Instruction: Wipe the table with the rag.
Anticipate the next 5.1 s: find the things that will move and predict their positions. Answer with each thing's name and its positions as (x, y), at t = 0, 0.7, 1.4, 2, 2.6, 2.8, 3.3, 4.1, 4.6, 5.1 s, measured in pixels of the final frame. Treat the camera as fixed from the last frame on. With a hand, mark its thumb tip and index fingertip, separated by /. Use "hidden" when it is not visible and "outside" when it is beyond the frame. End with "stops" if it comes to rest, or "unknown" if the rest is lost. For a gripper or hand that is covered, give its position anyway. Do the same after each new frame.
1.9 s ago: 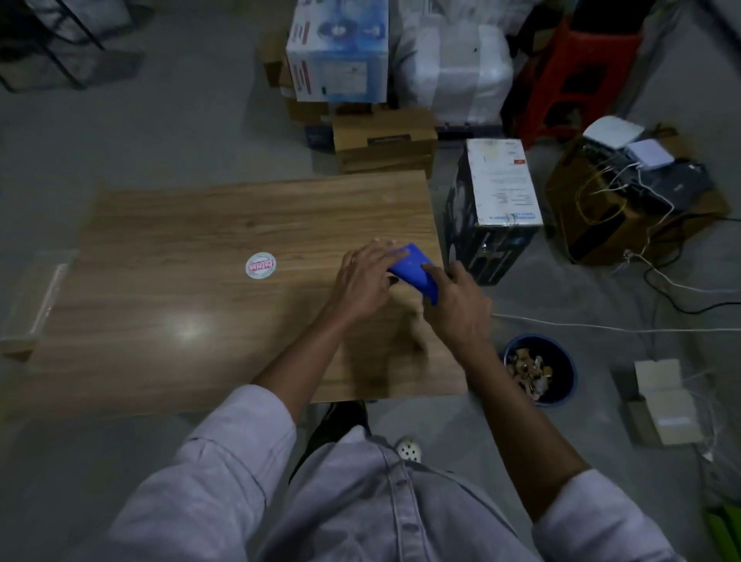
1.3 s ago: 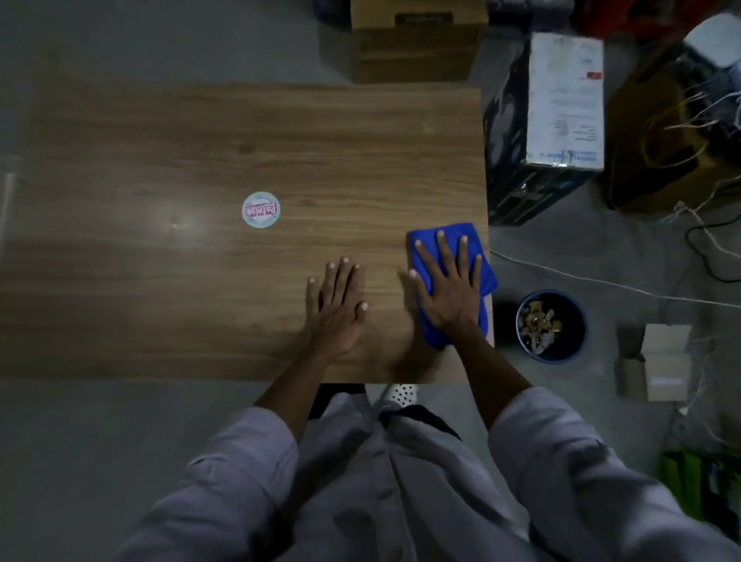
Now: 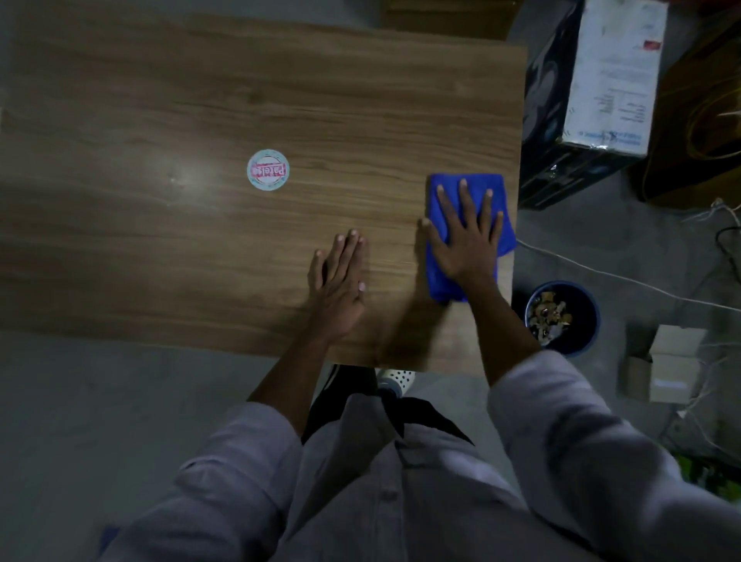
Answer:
blue rag: (468, 235) (442, 194) (399, 167) (387, 134) (360, 87) (470, 79) (415, 85) (424, 136) (409, 137) (428, 83)
left hand: (355, 285)/(357, 242) (364, 214)/(346, 141) (377, 235)/(353, 136) (379, 232)/(351, 131) (379, 232)/(350, 144) (377, 234)/(356, 132) (377, 235)/(356, 135) (380, 231)/(346, 134) (383, 223)/(338, 127) (387, 102)/(404, 31)
right hand: (428, 223)/(447, 189) (410, 175)/(433, 147) (370, 168)/(374, 130) (364, 142)/(360, 109) (341, 105)/(330, 71) (444, 80)/(456, 43) (399, 98)/(390, 62) (435, 122)/(438, 109) (389, 151)/(390, 114) (452, 111)/(442, 52)

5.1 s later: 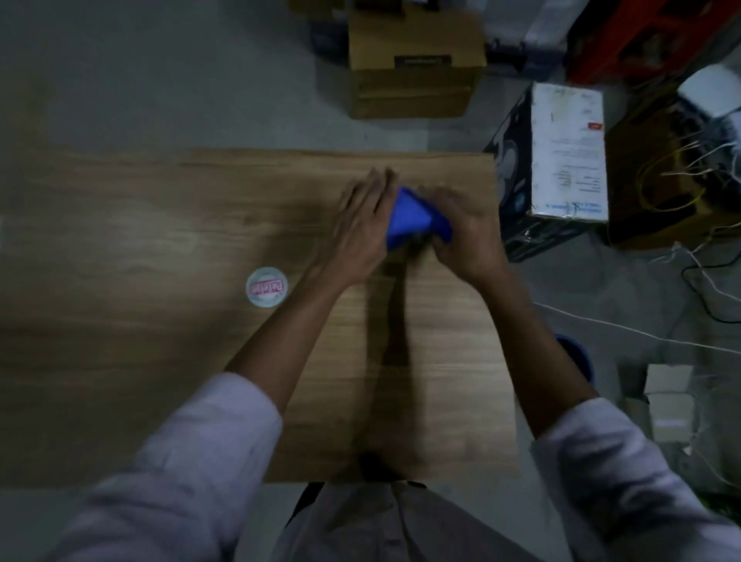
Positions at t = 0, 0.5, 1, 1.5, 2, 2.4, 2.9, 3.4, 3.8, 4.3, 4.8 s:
blue rag: (413, 217) (398, 237) (398, 334) (407, 460) (384, 352) (389, 409) (388, 470) outside (434, 526) (413, 428) (345, 410)
left hand: (378, 233)/(388, 176) (372, 273)/(386, 230) (365, 371)/(385, 328) (387, 490)/(390, 470) (364, 384)/(371, 342) (363, 450)/(373, 409) (353, 526)/(374, 469) outside (321, 496)/(315, 454) (304, 456)/(278, 401) (277, 430)/(259, 391)
right hand: (438, 237)/(424, 192) (416, 274)/(412, 238) (424, 363)/(416, 329) (444, 477)/(421, 441) (420, 381)/(404, 346) (415, 444)/(407, 400) (422, 498)/(404, 460) outside/(352, 560) (418, 534)/(460, 485) (377, 440)/(395, 402) (309, 406)/(334, 369)

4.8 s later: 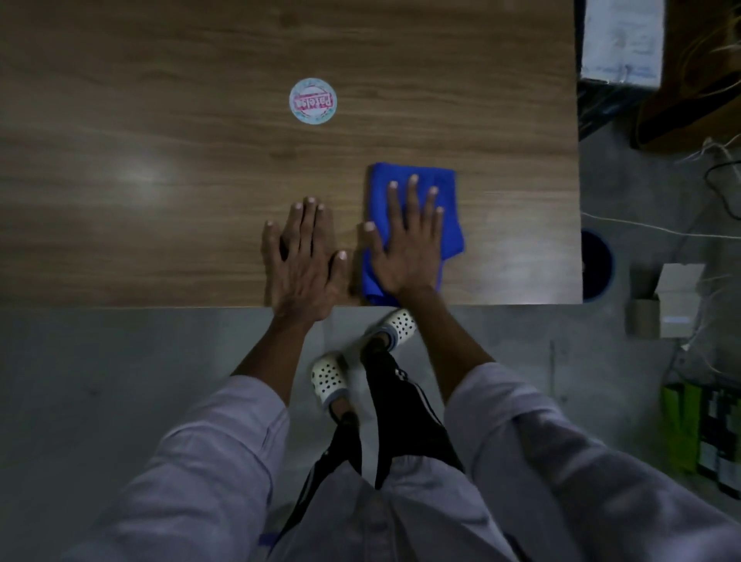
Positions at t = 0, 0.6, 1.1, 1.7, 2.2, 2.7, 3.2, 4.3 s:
blue rag: (410, 231) (489, 248) (390, 236) (363, 241) (437, 209) (413, 161) (405, 76) (504, 29)
left hand: (338, 249)/(317, 208) (332, 247)/(310, 209) (332, 248)/(311, 208) (330, 250)/(307, 209) (331, 244)/(308, 202) (353, 126)/(337, 82) (351, 117)/(335, 79) (351, 118)/(335, 73)
right hand: (372, 225)/(397, 188) (458, 239)/(480, 204) (365, 236)/(374, 197) (333, 244)/(335, 204) (406, 197)/(421, 162) (388, 148)/(403, 116) (373, 76)/(388, 31) (473, 27)/outside

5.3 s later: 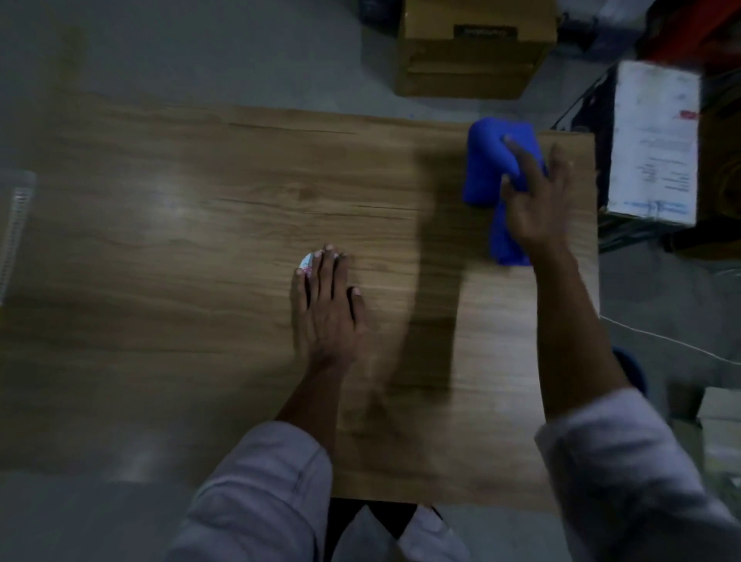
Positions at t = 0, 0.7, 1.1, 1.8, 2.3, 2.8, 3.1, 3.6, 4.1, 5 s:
blue rag: (501, 183) (524, 142) (469, 165) (413, 172) (433, 305) (420, 245) (412, 322) (386, 517) outside (450, 410)
left hand: (352, 292)/(339, 255) (353, 291)/(340, 256) (354, 291)/(343, 257) (419, 213)/(405, 186) (413, 321)/(409, 308) (381, 286)/(396, 256) (400, 359)/(401, 320) outside outside/(427, 552) (416, 422)/(436, 377)
right hand: (506, 180)/(511, 139) (529, 152)/(537, 106) (460, 192)/(482, 149) (438, 195)/(415, 172) (442, 324)/(433, 295) (422, 287)/(426, 253) (425, 369)/(418, 328) (409, 557)/(396, 519) outside/(478, 535) (430, 444)/(450, 401)

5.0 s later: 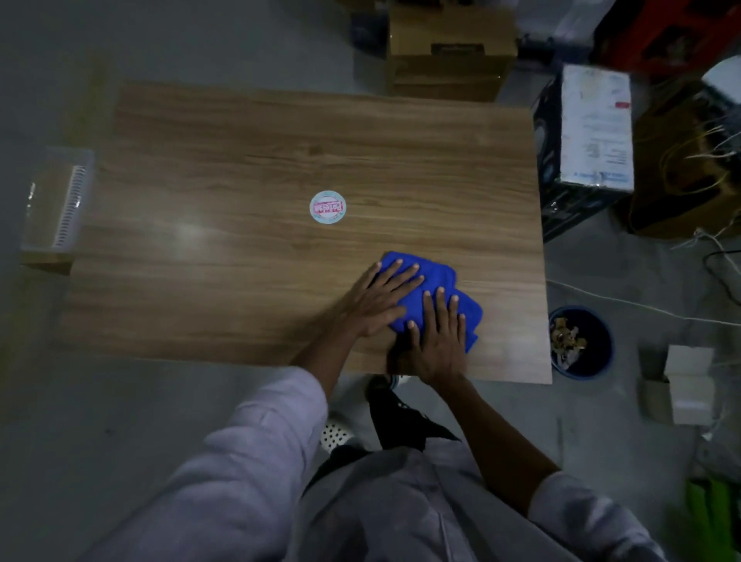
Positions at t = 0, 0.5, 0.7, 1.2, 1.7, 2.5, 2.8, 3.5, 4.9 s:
blue rag: (428, 299) (392, 340) (407, 372) (418, 373) (385, 339) (297, 344) (382, 318) (315, 329) (353, 293)
left hand: (403, 309)/(417, 275) (378, 387)/(373, 346) (385, 408)/(388, 365) (355, 352)/(343, 317) (320, 357)/(312, 327) (248, 373)/(235, 328) (240, 371)/(241, 333) (234, 344)/(246, 310) (266, 292)/(270, 247)
right hand: (413, 322)/(429, 298) (390, 362)/(388, 329) (406, 393)/(402, 363) (433, 369)/(437, 376) (359, 353)/(367, 315) (272, 367)/(276, 331) (341, 315)/(371, 290) (278, 337)/(301, 305) (326, 304)/(338, 269)

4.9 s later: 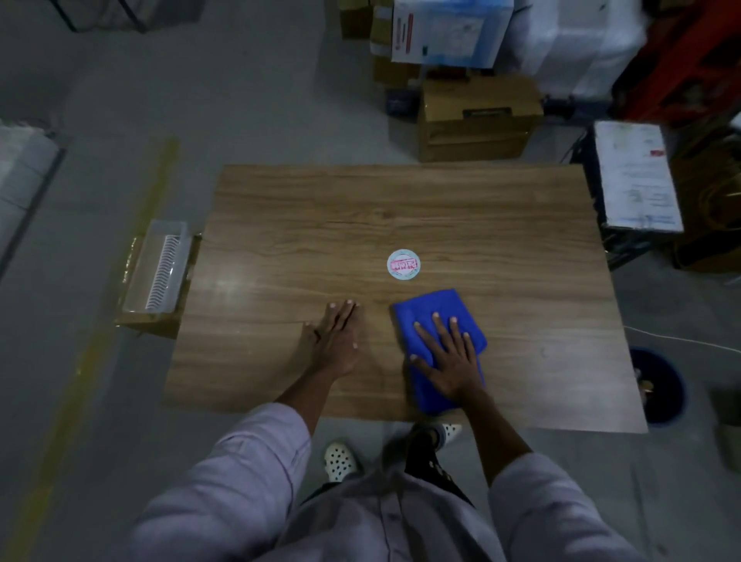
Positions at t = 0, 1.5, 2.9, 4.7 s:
blue rag: (439, 345) (464, 326) (475, 249) (448, 200)
left hand: (354, 346)/(356, 305) (360, 346)/(340, 291) (385, 261)/(369, 229) (401, 231)/(389, 215)
right hand: (415, 357)/(421, 323) (437, 339)/(447, 307) (452, 265)/(460, 237) (421, 206)/(438, 184)

